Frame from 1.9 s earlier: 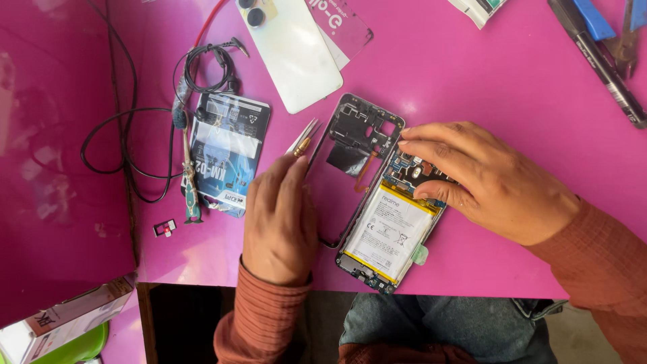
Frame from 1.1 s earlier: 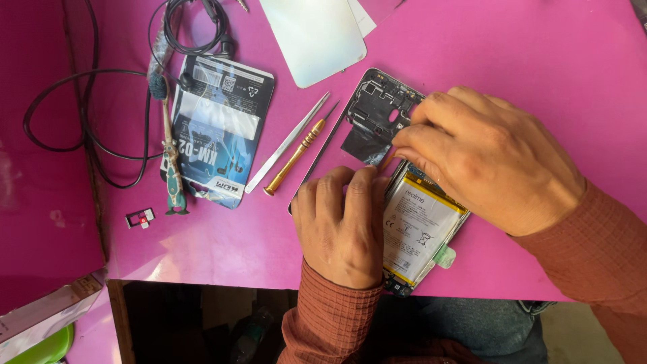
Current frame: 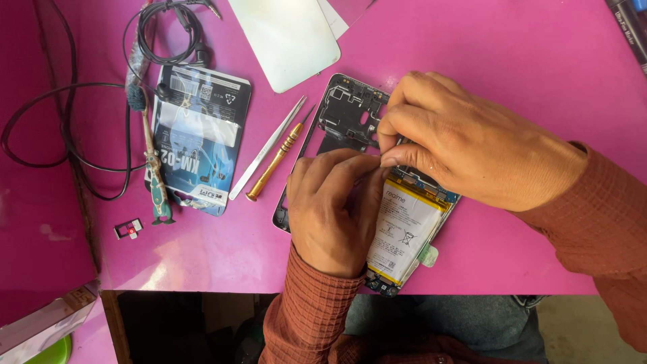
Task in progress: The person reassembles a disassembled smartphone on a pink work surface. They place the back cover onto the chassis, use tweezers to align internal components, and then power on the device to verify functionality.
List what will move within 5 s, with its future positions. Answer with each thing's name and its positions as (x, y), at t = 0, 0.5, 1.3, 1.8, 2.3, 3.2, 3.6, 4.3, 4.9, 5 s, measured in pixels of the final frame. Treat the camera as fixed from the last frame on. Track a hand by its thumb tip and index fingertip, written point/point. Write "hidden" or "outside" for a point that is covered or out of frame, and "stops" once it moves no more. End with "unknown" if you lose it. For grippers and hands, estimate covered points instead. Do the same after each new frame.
smartphone body with exposed battery: (406, 222) (415, 199) (421, 167) (422, 172) (421, 177) (415, 184) (417, 180) (422, 198) stops
left hand: (381, 171)/(373, 159) (391, 182)/(389, 148) (395, 175)/(396, 138) (395, 177)/(395, 143) (396, 193)/(392, 149) (410, 188)/(387, 159) (417, 191)/(386, 162) (408, 200)/(395, 161) stops
right hand: (387, 165)/(394, 144) (438, 192)/(427, 151) (437, 193)/(415, 154) (423, 218)/(414, 166) (410, 221)/(411, 158) (426, 192)/(425, 147) (404, 166)/(409, 123) (408, 169)/(408, 130) stops

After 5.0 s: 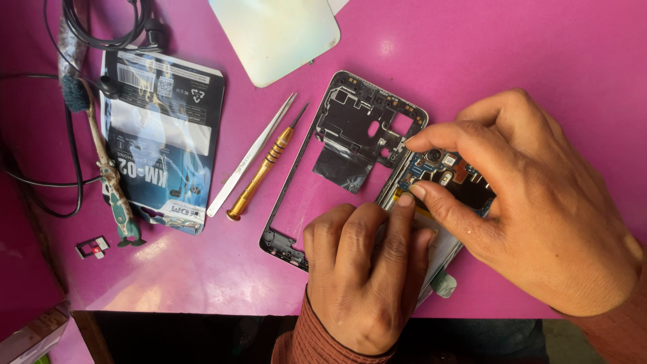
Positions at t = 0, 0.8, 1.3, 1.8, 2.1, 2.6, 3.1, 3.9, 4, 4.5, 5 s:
left hand: (425, 230)/(407, 195) (421, 228)/(405, 195) (428, 228)/(406, 192) (434, 235)/(408, 194) (423, 230)/(408, 194) (410, 232)/(410, 195) (409, 229)/(408, 193) (410, 229)/(408, 192) (405, 231)/(405, 193) (403, 240)/(401, 186) (404, 229)/(403, 183)
right hand: (419, 192)/(421, 146) (412, 193)/(420, 144) (412, 188)/(422, 140) (411, 189)/(420, 145) (422, 198)/(427, 145) (467, 225)/(424, 193) (461, 224)/(427, 199) (450, 217)/(422, 191) (446, 216)/(423, 193) (446, 216)/(422, 192) (451, 209)/(425, 187)

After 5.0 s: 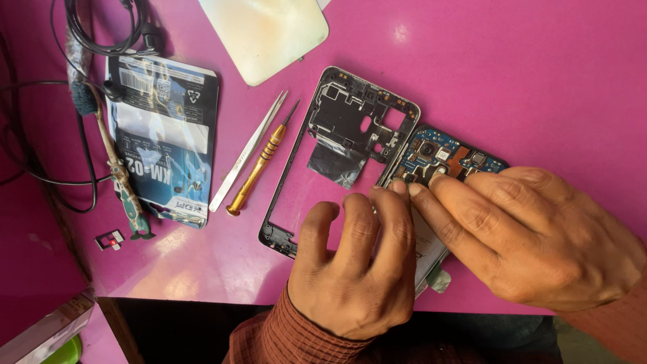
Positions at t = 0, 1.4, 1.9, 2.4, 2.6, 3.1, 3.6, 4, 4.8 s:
smartphone body with exposed battery: (423, 220) (393, 230) stops
black phone midframe cover: (338, 165) (338, 165) (338, 165) (338, 165) (338, 165) (310, 199) (313, 239) (387, 278) (391, 255)
left hand: (395, 230)/(392, 184) (384, 238)/(395, 193) (391, 183)/(376, 170) (375, 182)/(355, 173) (369, 183)/(348, 172) (257, 259)/(236, 255) (253, 301)/(240, 304) outside (401, 334)/(298, 319)
right hand: (446, 210)/(419, 187) (454, 167)/(449, 150) (454, 171)/(454, 155) (445, 174)/(450, 160) (436, 181)/(436, 167) (432, 179)/(428, 166) (441, 173)/(435, 161) (457, 177)/(447, 133) (476, 192)/(461, 164)

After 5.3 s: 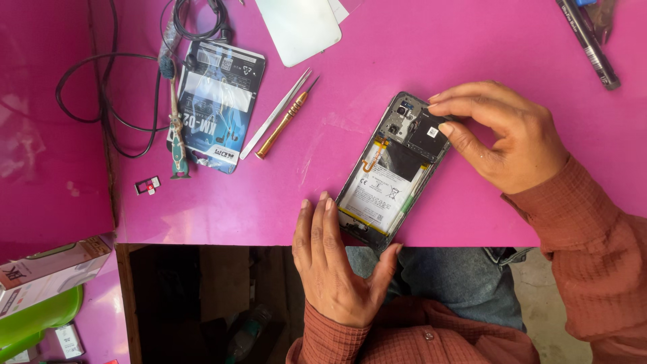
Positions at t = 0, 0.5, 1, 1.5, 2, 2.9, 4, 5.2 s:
smartphone body with exposed battery: (392, 174) (392, 172) (393, 171) (395, 168) (397, 166) (396, 164) (414, 109) (444, 80)
black phone midframe cover: (394, 169) (395, 168) (397, 167) (398, 166) (400, 165) (399, 164) (425, 81) (440, 37)
left hand: (396, 244)/(326, 201) (394, 243)/(329, 201) (392, 244)/(326, 198) (405, 256)/(325, 201) (400, 250)/(330, 201) (362, 236)/(370, 212) (338, 135)/(337, 109) (356, 137)/(360, 121)
right hand: (442, 126)/(436, 109) (443, 126)/(438, 109) (445, 126)/(437, 111) (444, 128)/(435, 116) (443, 127)/(430, 115) (440, 197)/(418, 132) (492, 96)/(490, 60) (642, 75)/(528, 0)

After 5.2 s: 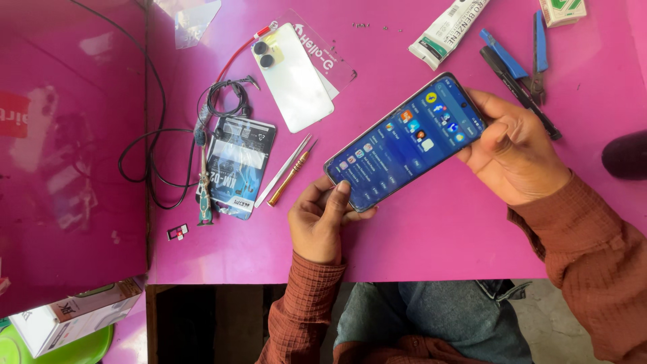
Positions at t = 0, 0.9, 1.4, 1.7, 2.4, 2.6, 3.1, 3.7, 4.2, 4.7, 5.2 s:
smartphone body with exposed battery: (404, 143) (444, 145) (467, 152) (469, 147) (475, 152) (482, 154) (477, 149) (453, 149) (440, 167) (428, 176) (456, 176)
black phone midframe cover: (388, 115) (409, 130) (425, 145) (427, 141) (433, 149) (465, 151) (458, 147) (420, 142) (404, 163) (390, 181) (437, 178)
left hand: (340, 185)/(345, 174) (395, 211)/(395, 199) (402, 222)/(427, 199) (412, 222)/(428, 203) (430, 237)/(421, 202) (452, 251)/(427, 213) (433, 239)/(416, 204) (416, 175)/(408, 154) (404, 189)/(402, 174) (397, 119)/(392, 116) (404, 144)/(393, 117)
right hand: (502, 131)/(443, 91) (556, 96)/(444, 85) (570, 82)/(439, 84) (569, 82)/(440, 83) (581, 93)/(452, 78) (570, 89)/(463, 115) (562, 92)/(479, 109) (542, 96)/(447, 107) (513, 103)/(421, 124) (493, 115)/(405, 123) (508, 100)/(433, 128)

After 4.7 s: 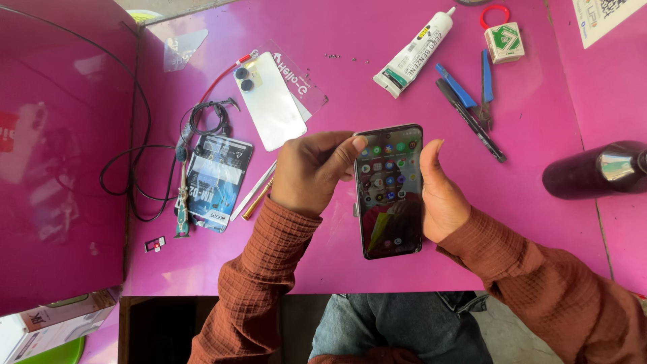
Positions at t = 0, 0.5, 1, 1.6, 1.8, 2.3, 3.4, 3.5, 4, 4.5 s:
smartphone body with exposed battery: (390, 191) (416, 193) (393, 179) (387, 177) (393, 193) (375, 207) (351, 191) (357, 195) (365, 202) (368, 201)
black phone midframe cover: (358, 195) (400, 194) (398, 178) (392, 176) (382, 195) (349, 218) (354, 173) (357, 177) (365, 199) (368, 200)
left hand: (362, 141)/(360, 139) (362, 159)/(356, 137) (361, 212)/(366, 195) (361, 217)/(363, 200) (326, 201)/(325, 188) (340, 161)/(345, 160) (302, 168)/(303, 152) (310, 184)/(305, 158) (332, 209)/(327, 187) (332, 209)/(326, 191)
right hand: (440, 140)/(372, 146) (455, 129)/(397, 151) (410, 157)/(400, 147) (403, 148)/(385, 138) (432, 131)/(382, 154) (409, 155)/(363, 169) (388, 199)/(365, 181) (393, 199)/(375, 181) (408, 210)/(382, 186) (404, 211)/(394, 186)

